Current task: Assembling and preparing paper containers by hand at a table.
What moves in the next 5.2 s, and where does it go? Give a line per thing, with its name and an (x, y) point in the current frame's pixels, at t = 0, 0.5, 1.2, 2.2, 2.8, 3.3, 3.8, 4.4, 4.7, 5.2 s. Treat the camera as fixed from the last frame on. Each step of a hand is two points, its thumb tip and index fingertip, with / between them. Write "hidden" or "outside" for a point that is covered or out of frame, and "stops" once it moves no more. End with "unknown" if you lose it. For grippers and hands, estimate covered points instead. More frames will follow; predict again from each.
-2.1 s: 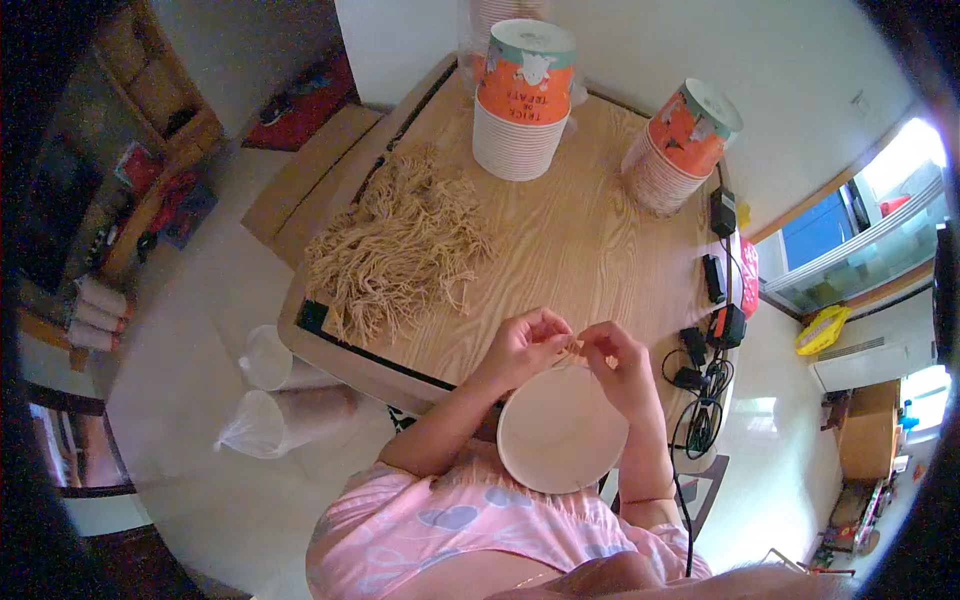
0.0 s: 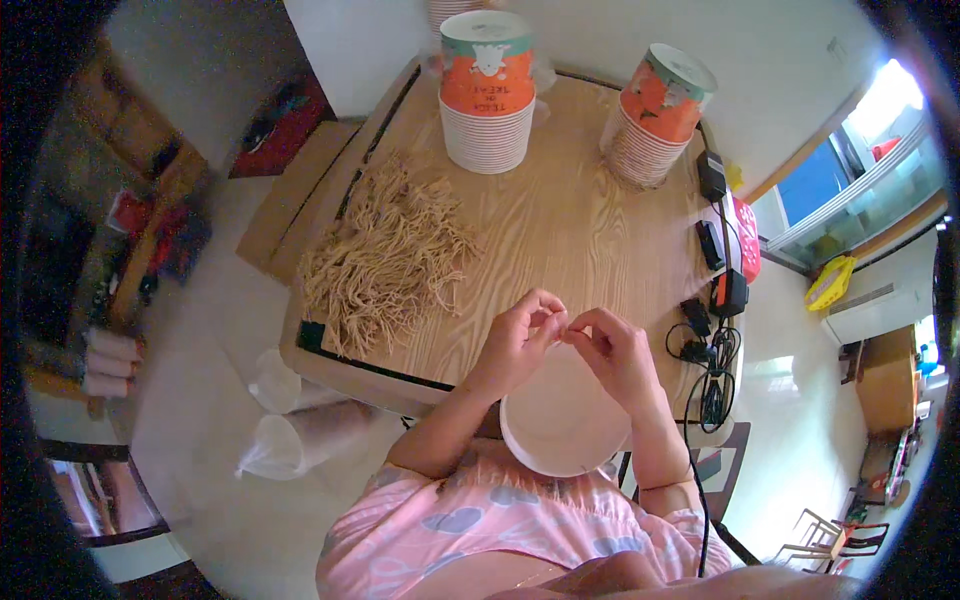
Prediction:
right hand: (573, 338)/(580, 329) (578, 337)/(582, 331) (583, 335)/(589, 330) (587, 329)/(591, 321) (594, 326)/(594, 308) (575, 354)/(578, 325) (586, 340)/(599, 333) (592, 343)/(596, 342) (577, 353)/(586, 353) (577, 354)/(579, 352)

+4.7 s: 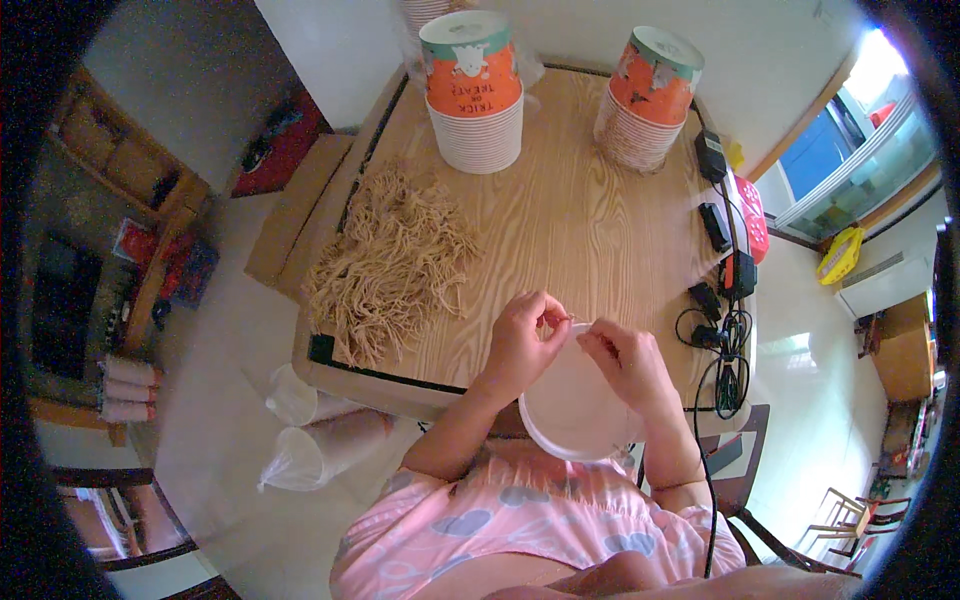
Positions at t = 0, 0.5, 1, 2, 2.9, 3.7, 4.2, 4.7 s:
right hand: (582, 348)/(591, 347) (581, 349)/(584, 347) (592, 327)/(593, 317) (589, 328)/(594, 322) stops

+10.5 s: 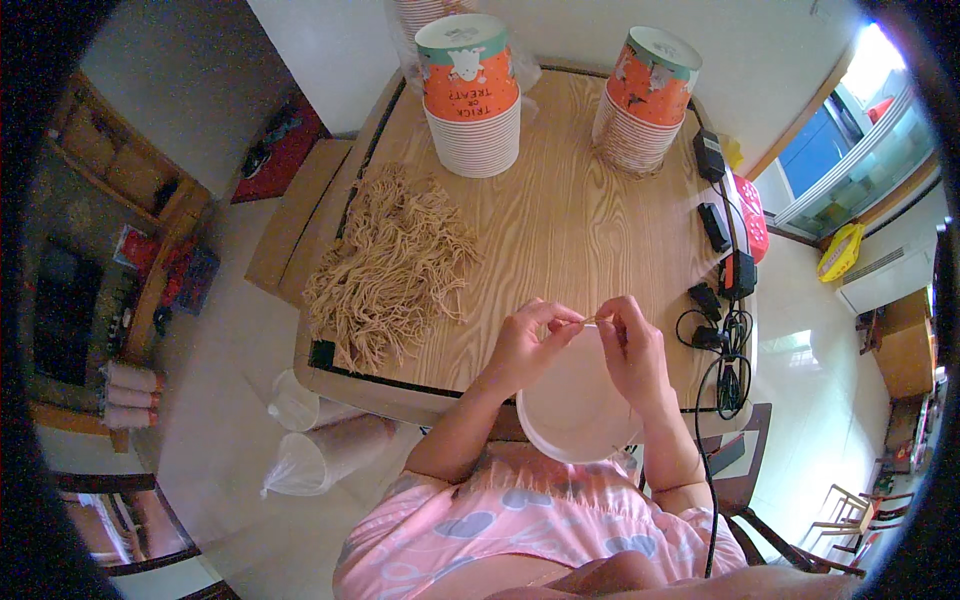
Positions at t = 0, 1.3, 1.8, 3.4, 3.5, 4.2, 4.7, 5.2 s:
orange Halloween paper bucket: (578, 394) (577, 396) (577, 389) (587, 348) (590, 348) (586, 383) stops
tan twine handle: (588, 321) (586, 321) (616, 341) (596, 359) (597, 358) (572, 375) stops
left hand: (578, 328)/(575, 322) (574, 326)/(573, 320) (554, 315)/(557, 315) (576, 361)/(575, 344) (578, 369)/(578, 348) (565, 361)/(572, 352) (569, 390)/(567, 376) (564, 362)/(560, 355)
right hand: (603, 321)/(607, 315) (595, 328)/(603, 318) (608, 333)/(612, 336) (597, 377)/(591, 376) (600, 375)/(594, 373) (589, 402)/(598, 377) (590, 386)/(601, 369) (589, 394)/(594, 371)

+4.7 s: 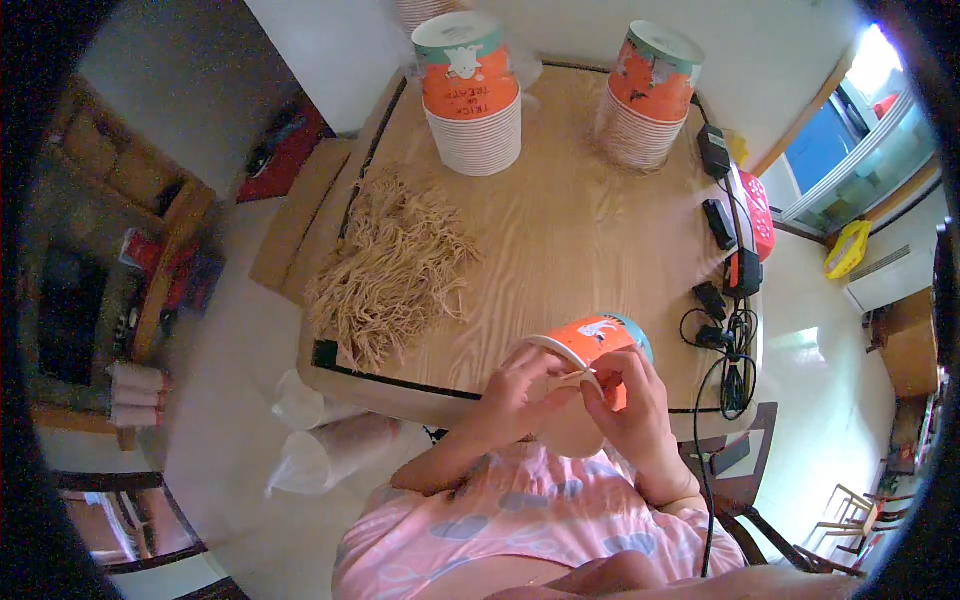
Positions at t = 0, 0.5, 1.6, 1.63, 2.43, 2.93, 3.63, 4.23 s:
left hand: (568, 390)/(566, 376) (563, 362)/(558, 355) (569, 366)/(571, 354) (570, 366)/(572, 355) (571, 362)/(571, 355) (566, 359)/(568, 346) (562, 370)/(567, 363) (573, 368)/(570, 360)
right hand: (589, 386)/(600, 369) (588, 394)/(594, 371) (564, 425)/(580, 377) (565, 423)/(580, 377) (581, 412)/(579, 378) stops

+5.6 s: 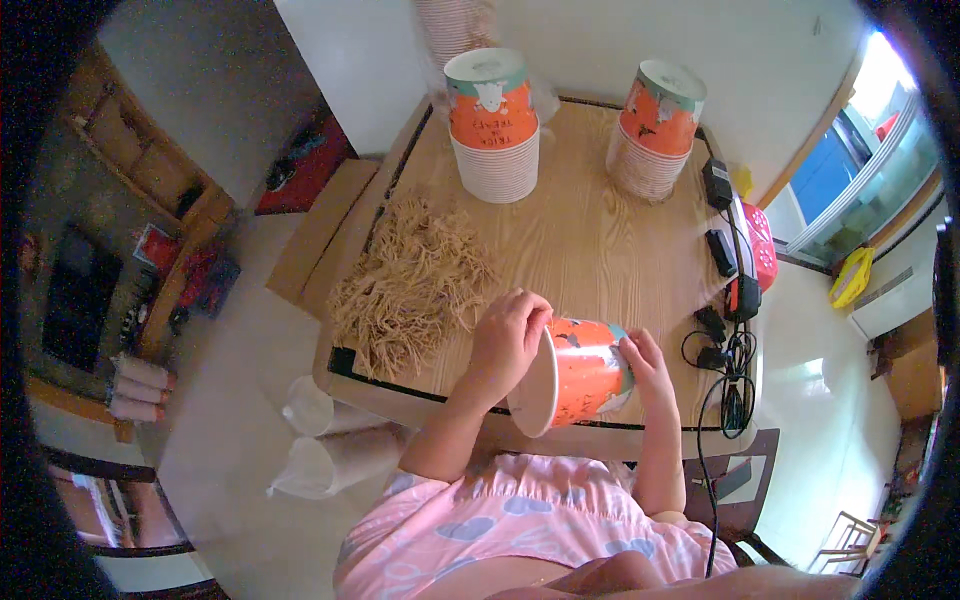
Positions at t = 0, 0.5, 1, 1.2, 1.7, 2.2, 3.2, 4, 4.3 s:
orange Halloween paper bucket: (573, 374) (608, 256) (561, 216) (567, 201) (534, 197) (539, 182) (676, 34) (682, 65) (672, 78)
left hand: (549, 317)/(543, 314) (548, 307)/(541, 289) (563, 294)/(549, 269) (570, 279)/(549, 250) (499, 233)/(524, 233) (512, 220)/(554, 219) (556, 296)/(556, 292) (578, 278)/(576, 271) (578, 278)/(577, 271)
right hand: (621, 341)/(619, 341) (647, 272)/(660, 278) (599, 208)/(614, 210) (587, 201)/(602, 200) (571, 276)/(570, 196) (585, 221)/(594, 167) (735, 78)/(745, 53) (724, 75)/(717, 51) (712, 85)/(704, 61)

